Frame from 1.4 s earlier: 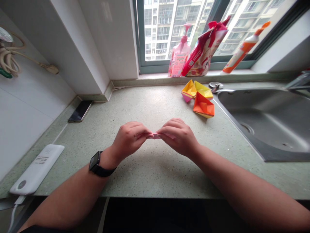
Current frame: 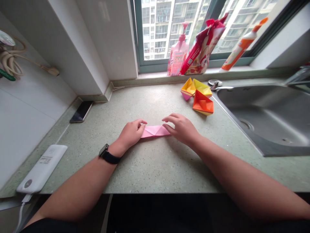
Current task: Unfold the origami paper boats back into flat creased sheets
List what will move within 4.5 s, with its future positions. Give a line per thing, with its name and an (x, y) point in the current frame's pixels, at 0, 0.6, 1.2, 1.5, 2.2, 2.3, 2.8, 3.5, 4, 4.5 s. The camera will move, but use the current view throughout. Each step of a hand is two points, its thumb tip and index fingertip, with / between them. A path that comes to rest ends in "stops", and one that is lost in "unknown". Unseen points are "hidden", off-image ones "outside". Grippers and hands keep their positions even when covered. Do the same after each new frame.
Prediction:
pink paper boat: (155, 131) (154, 130) (150, 132) (151, 131) (152, 130) (151, 127) (162, 121) (159, 129) (155, 124) (160, 115)
left hand: (145, 125)/(147, 126) (153, 142)/(157, 129) (144, 147)/(143, 131) (136, 147)/(135, 133) (144, 128)/(144, 130) (141, 125)/(142, 130) (148, 124)/(154, 124) (151, 128)/(156, 126) (150, 121)/(146, 132) (148, 122)/(146, 135)
right hand: (163, 126)/(161, 126) (150, 148)/(150, 129) (155, 147)/(156, 128) (161, 145)/(163, 126) (163, 128)/(161, 123) (163, 126)/(162, 119) (159, 124)/(160, 129) (166, 126)/(162, 127) (159, 131)/(161, 130) (168, 119)/(168, 124)

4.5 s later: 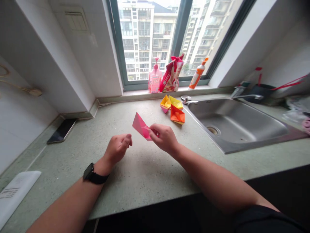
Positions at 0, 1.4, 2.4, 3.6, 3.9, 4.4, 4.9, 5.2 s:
pink paper boat: (142, 127) (193, 107) (168, 111) (149, 126) (152, 124) (149, 127) stops
orange and yellow paper boat: (177, 116) (177, 114) (113, 133) (136, 135) stops
left hand: (131, 134)/(131, 148) (173, 118)/(171, 120) (116, 126)/(117, 127) (134, 142)/(137, 129) (136, 139)/(134, 128) stops
right hand: (149, 131)/(150, 135) (196, 106)/(196, 109) (170, 109)/(170, 112) (153, 125)/(156, 131) (155, 122)/(158, 128) (152, 124)/(155, 130) stops

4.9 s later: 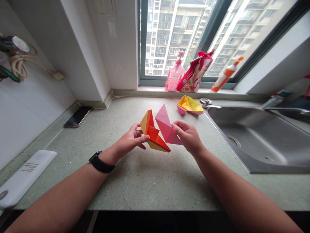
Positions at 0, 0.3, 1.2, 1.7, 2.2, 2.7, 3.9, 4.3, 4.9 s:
pink paper boat: (166, 127) (166, 127) (164, 129) (162, 130) (160, 134) (165, 139) (149, 159) stops
orange and yellow paper boat: (153, 134) (153, 134) (153, 133) (151, 132) (153, 131) (158, 138) (150, 139) (150, 138) (151, 141)
left hand: (151, 137)/(147, 128) (152, 137)/(147, 127) (152, 139)/(148, 125) (152, 141)/(149, 122) (155, 146)/(153, 124) (161, 157)/(155, 125) (154, 140)/(154, 137) (151, 139)/(154, 136) (151, 143)/(153, 134)
right hand: (170, 125)/(172, 131) (170, 125)/(171, 132) (169, 128)/(169, 134) (167, 130)/(167, 136) (162, 138)/(163, 143) (156, 144)/(159, 145) (155, 149)/(150, 135) (158, 145)/(153, 136) (158, 149)/(151, 142)

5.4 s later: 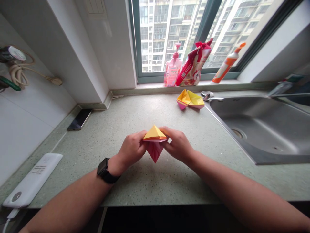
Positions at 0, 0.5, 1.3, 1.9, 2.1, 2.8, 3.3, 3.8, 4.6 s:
pink paper boat: (155, 149) (156, 143) (148, 124) (174, 102) (204, 91) (196, 106) (194, 111) stops
orange and yellow paper boat: (155, 133) (155, 127) (147, 134) (176, 112) (205, 103) (196, 115) (194, 118) stops
left hand: (150, 138)/(148, 144) (149, 137)/(148, 144) (144, 129)/(144, 139) (148, 128)/(149, 137) (148, 129)/(149, 137) (148, 128)/(149, 137) (148, 129)/(148, 136) (141, 126)/(132, 136) (143, 124)/(134, 135)
right hand: (162, 140)/(155, 135) (162, 136)/(160, 139) (158, 136)/(157, 131) (185, 113)/(186, 116) (219, 99)/(217, 106) (205, 113)/(204, 115) (216, 101)/(213, 112) (171, 117)/(167, 120) (149, 127)/(151, 134)

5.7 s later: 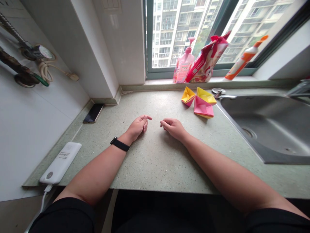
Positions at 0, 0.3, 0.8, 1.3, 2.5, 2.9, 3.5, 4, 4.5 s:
pink paper boat: (203, 108) (203, 108) (203, 108) (203, 108) (203, 108) (205, 107) (164, 118) (163, 122) (162, 130)
orange and yellow paper boat: (204, 116) (204, 116) (204, 116) (204, 116) (204, 116) (206, 115) (157, 112) (154, 115) (157, 128)
left hand: (150, 116)/(151, 120) (150, 115)/(147, 124) (152, 117)/(145, 127) (151, 117)/(149, 129) (147, 132)/(154, 128) (147, 132)/(155, 128) (155, 123)/(153, 113) (158, 126)/(155, 117) (159, 128)/(158, 122)
right hand: (160, 122)/(161, 129) (160, 123)/(160, 129) (158, 126)/(159, 130) (156, 129)/(159, 132) (217, 97)/(216, 98) (207, 113)/(208, 110) (164, 122)/(164, 121) (163, 120)/(163, 124) (167, 117)/(168, 119)

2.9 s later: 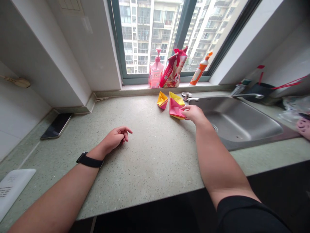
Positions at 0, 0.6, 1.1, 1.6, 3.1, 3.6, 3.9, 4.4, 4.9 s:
pink paper boat: (176, 109) (140, 124) (138, 128) (137, 136) (146, 140) (141, 136) (135, 140) (129, 140) (128, 139)
orange and yellow paper boat: (177, 117) (131, 118) (127, 122) (129, 136) hidden (126, 166) stops
left hand: (123, 140)/(132, 135) (129, 130)/(128, 119) (132, 132)/(131, 123) (133, 134)/(134, 128) unknown
right hand: (179, 114)/(179, 112) (140, 127)/(141, 127) (138, 126)/(139, 130) (141, 122)/(143, 124) (154, 115)/(156, 115) (151, 117)/(153, 117) (147, 119)/(149, 119) (139, 129)/(138, 127) (139, 130)/(136, 127)

